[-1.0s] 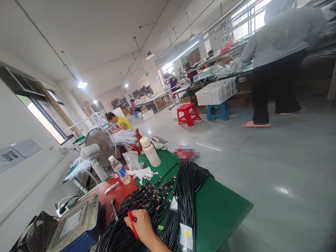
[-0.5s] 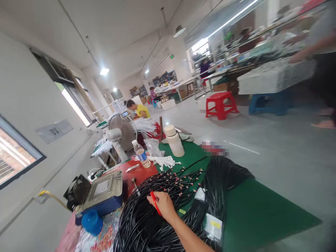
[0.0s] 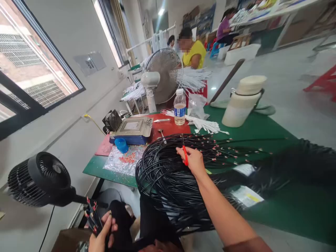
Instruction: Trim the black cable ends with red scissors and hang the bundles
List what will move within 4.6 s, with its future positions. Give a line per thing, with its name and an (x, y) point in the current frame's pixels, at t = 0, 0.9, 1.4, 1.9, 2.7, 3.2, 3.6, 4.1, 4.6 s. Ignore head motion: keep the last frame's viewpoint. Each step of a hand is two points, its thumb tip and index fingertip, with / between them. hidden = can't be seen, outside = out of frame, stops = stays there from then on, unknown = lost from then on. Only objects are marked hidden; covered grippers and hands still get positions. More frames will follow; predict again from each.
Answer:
red-handled scissors: (185, 153) (186, 153) (186, 152) (185, 154) (185, 156) (133, 183) (106, 189) (113, 194) (112, 197)
bunch of black cables: (97, 221) (109, 203) (106, 210) (102, 217) (91, 222) (97, 205) (97, 198) (100, 199) (100, 200)
left hand: (114, 215)/(112, 211) (123, 199)/(122, 198) unknown
right hand: (176, 148)/(177, 154) (177, 147)/(178, 153) (177, 147)/(178, 153) (175, 150)/(177, 153) (174, 152)/(178, 154) (121, 181)/(129, 185) (96, 190)/(102, 196) (104, 192)/(108, 200) (102, 197)/(107, 198)

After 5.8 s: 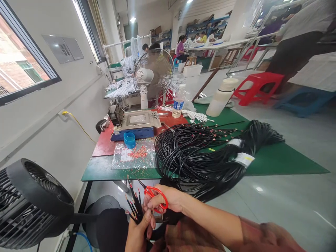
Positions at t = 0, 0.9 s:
bunch of black cables: (136, 208) (130, 205)
left hand: (150, 208)/(153, 226) (142, 202)/(147, 212)
right hand: (150, 208)/(147, 208) (143, 200)/(143, 201)

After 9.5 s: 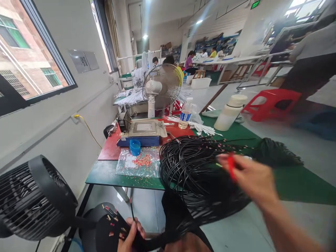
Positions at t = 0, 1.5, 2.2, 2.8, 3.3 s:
red-handled scissors: (231, 167) (159, 227) (158, 227) (149, 212) (152, 220)
bunch of black cables: (121, 226) (124, 227) (125, 225) (124, 229) (126, 232)
left hand: (139, 221)/(139, 226) (139, 217)/(141, 215) (140, 218)/(140, 217) (142, 222)/(142, 219) (142, 224)/(145, 225)
right hand: (216, 162)/(214, 164) (151, 234)/(161, 232) (151, 229)/(165, 234) (138, 212)/(145, 224) (140, 215)/(147, 229)

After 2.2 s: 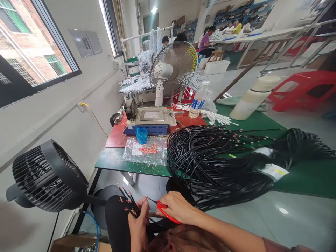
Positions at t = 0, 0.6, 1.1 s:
red-handled scissors: (164, 209) (155, 196) (158, 203)
left hand: (147, 201)/(147, 199) (148, 204)/(148, 202) (149, 206)/(151, 207)
right hand: (157, 210)/(170, 215) (145, 195)/(151, 206) (147, 198)/(154, 211)

